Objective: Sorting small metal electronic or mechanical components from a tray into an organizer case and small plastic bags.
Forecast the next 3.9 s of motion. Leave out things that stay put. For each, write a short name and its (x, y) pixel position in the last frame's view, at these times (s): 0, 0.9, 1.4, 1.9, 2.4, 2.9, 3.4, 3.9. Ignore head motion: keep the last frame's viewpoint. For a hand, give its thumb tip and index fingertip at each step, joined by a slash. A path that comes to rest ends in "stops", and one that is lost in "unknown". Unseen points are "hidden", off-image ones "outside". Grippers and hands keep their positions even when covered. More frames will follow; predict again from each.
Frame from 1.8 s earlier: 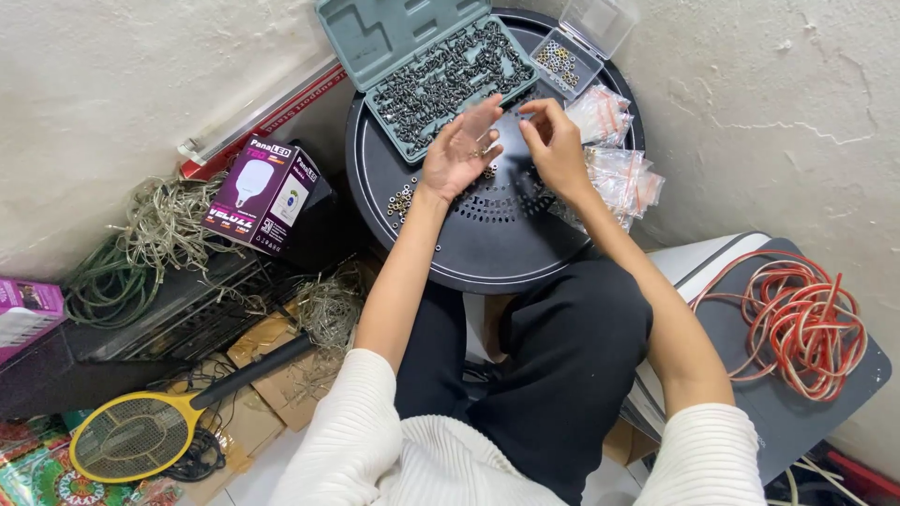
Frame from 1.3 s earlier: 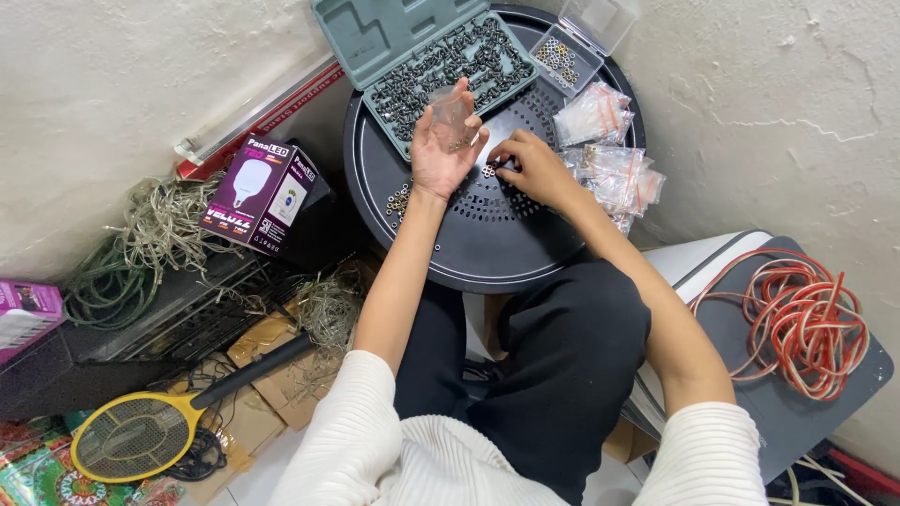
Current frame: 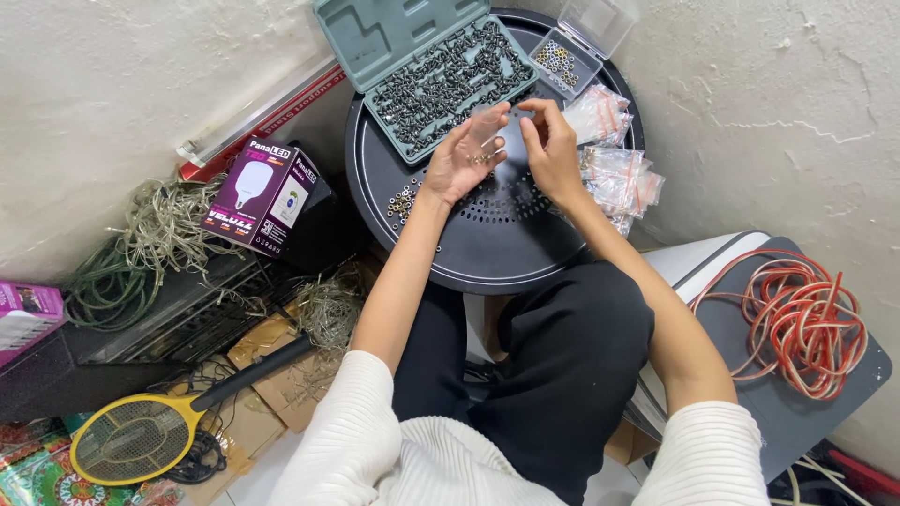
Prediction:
small clear zip bag: (487, 138) (469, 129) (497, 150) (467, 132) (474, 137) (489, 148) (467, 132) (468, 134)
left hand: (466, 117)/(501, 107) (448, 117)/(480, 95) (492, 139)/(516, 133) (453, 112)/(484, 98) (462, 115)/(490, 104) (483, 130)/(507, 127) (450, 113)/(481, 97) (453, 114)/(484, 100)
right hand: (523, 117)/(518, 107) (506, 178)/(504, 171) (512, 124)/(523, 116) (494, 167)/(491, 159) (502, 166)/(504, 163) (501, 124)/(506, 116) (487, 182)/(490, 174) (490, 180)/(496, 173)

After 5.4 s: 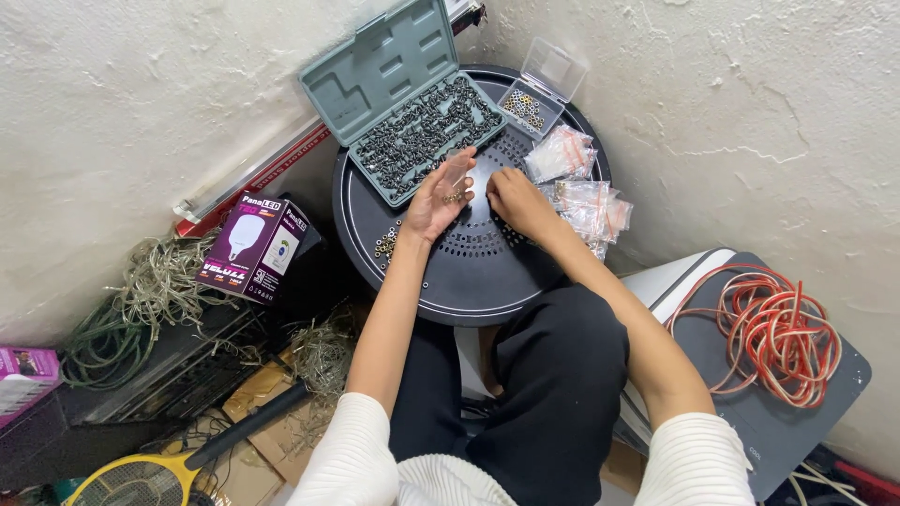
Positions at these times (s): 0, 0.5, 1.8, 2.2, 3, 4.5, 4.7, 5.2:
small clear zip bag: (456, 179) (469, 184) (457, 178) (472, 188) (492, 164) (485, 165) (484, 167) (480, 179)
left hand: (445, 162)/(471, 151) (461, 170)/(482, 162) (446, 164)/(470, 151) (468, 179)/(483, 174) (495, 187)/(494, 177) (482, 174)/(480, 173) stops
right hand: (492, 196)/(492, 193) (495, 154)/(503, 154) (480, 186)/(484, 183) (482, 167)/(478, 167) (500, 152)/(502, 154) (494, 162)/(503, 144) (499, 158)/(512, 143) (485, 173)/(490, 163)

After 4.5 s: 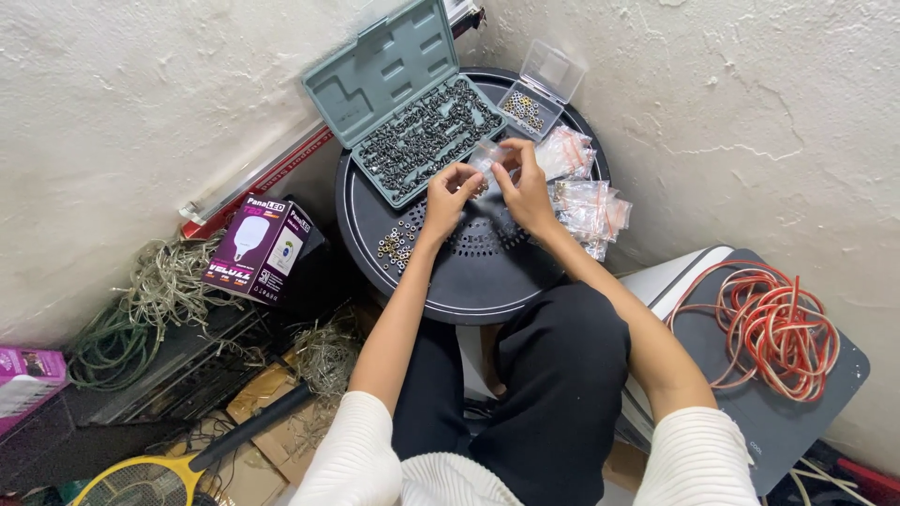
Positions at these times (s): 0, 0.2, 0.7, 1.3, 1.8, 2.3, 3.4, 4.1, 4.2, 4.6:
small clear zip bag: (485, 166) (484, 168) (480, 179) (482, 187) stops
right hand: (494, 163)/(503, 145) (499, 159)/(511, 144) (485, 174)/(490, 165) (489, 170)/(489, 169) (488, 168)/(489, 168) (489, 168)/(491, 166) (484, 177)/(488, 173) (482, 180)/(484, 176) (481, 181)/(483, 177) (487, 173)/(489, 171)

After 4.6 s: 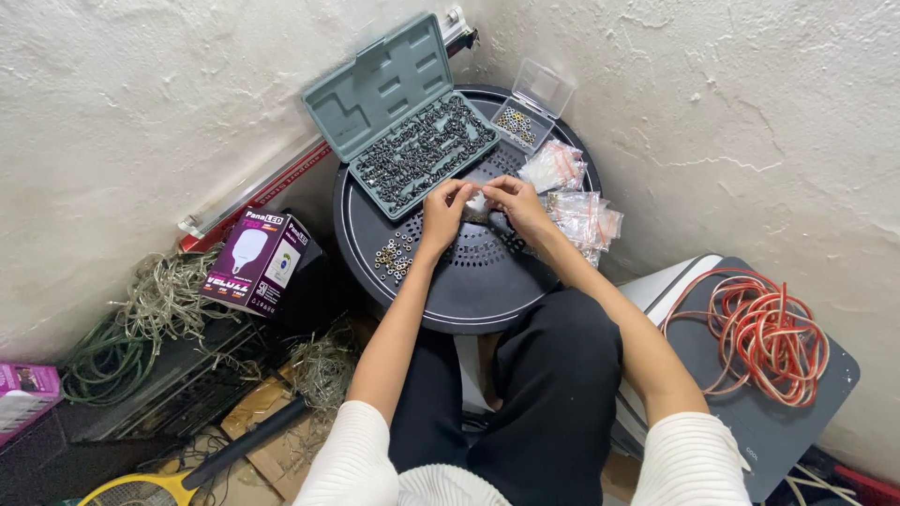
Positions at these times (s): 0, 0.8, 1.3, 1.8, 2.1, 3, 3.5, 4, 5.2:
small clear zip bag: (477, 204) (484, 183) stops
left hand: (470, 185)/(477, 188) (487, 200)/(480, 193) (484, 197)/(471, 189) (479, 193)/(470, 186) stops
right hand: (480, 189)/(482, 187) (497, 170)/(499, 171) (489, 177)/(494, 170) (477, 193)/(482, 181) (488, 186)/(486, 179) (502, 176)/(503, 172) (480, 198)/(491, 177) (481, 191)/(490, 179) (501, 177)/(500, 177)

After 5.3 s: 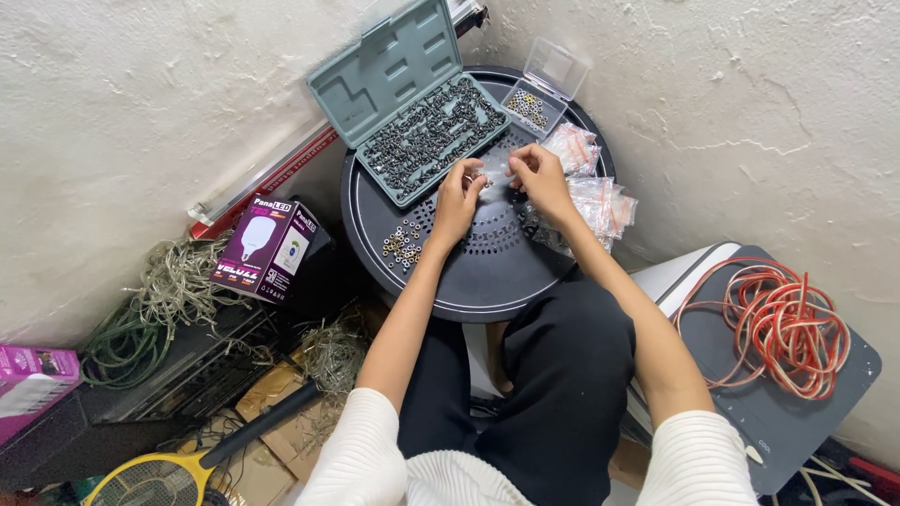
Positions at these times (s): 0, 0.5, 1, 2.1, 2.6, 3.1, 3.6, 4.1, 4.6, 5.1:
small clear zip bag: (494, 173) (496, 172) (499, 171) (569, 198) (577, 202) stops
small bunch of metal nuts: hidden hidden hidden hidden hidden hidden hidden hidden (418, 221) (473, 181)
left hand: (485, 177)/(482, 165) (493, 180)/(480, 180) (487, 172)/(483, 178) (547, 199)/(548, 185) (430, 219)/(431, 214) (395, 241)/(388, 228) (405, 241)/(396, 236) (398, 240)/(393, 239) (411, 238)/(405, 237) (470, 216)/(460, 192)
right hand: (512, 159)/(510, 160) (513, 158)/(512, 157) (518, 166)/(517, 159) (595, 179)/(605, 175) (495, 187)/(501, 176) (425, 236)/(416, 224) (416, 236)/(412, 229) (411, 239)/(402, 230) (427, 230)/(423, 225) (478, 195)/(475, 185)

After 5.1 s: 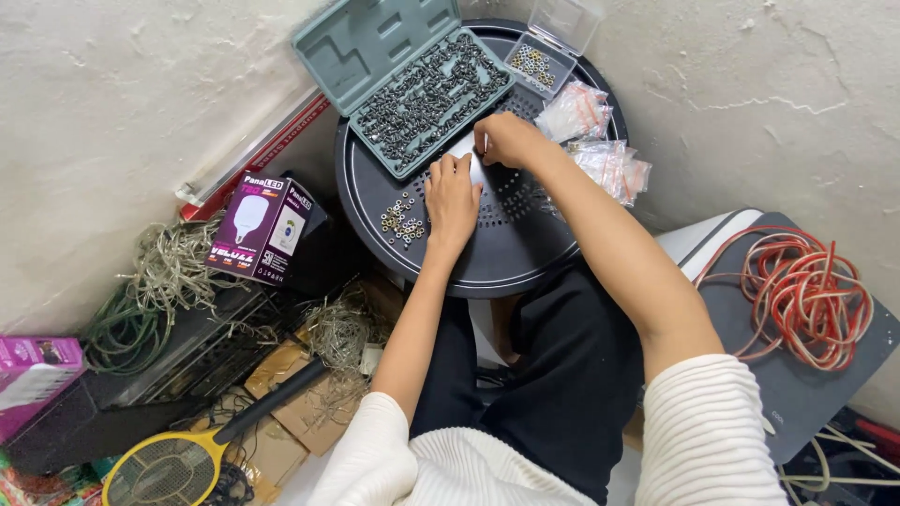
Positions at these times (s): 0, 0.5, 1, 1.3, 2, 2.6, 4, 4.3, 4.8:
left hand: (479, 186)/(468, 160) (493, 163)/(486, 147) (491, 161)/(485, 151) (491, 163)/(486, 154) (454, 183)/(448, 162) (393, 213)/(394, 206) (422, 200)/(417, 198) (455, 190)/(447, 188) (485, 171)/(476, 170)
right hand: (487, 163)/(484, 151) (502, 165)/(496, 146) (499, 159)/(496, 149) (500, 161)/(497, 150) (460, 163)/(472, 156) (417, 204)/(415, 204) (460, 162)/(457, 160) (492, 149)/(488, 146) (505, 163)/(494, 157)

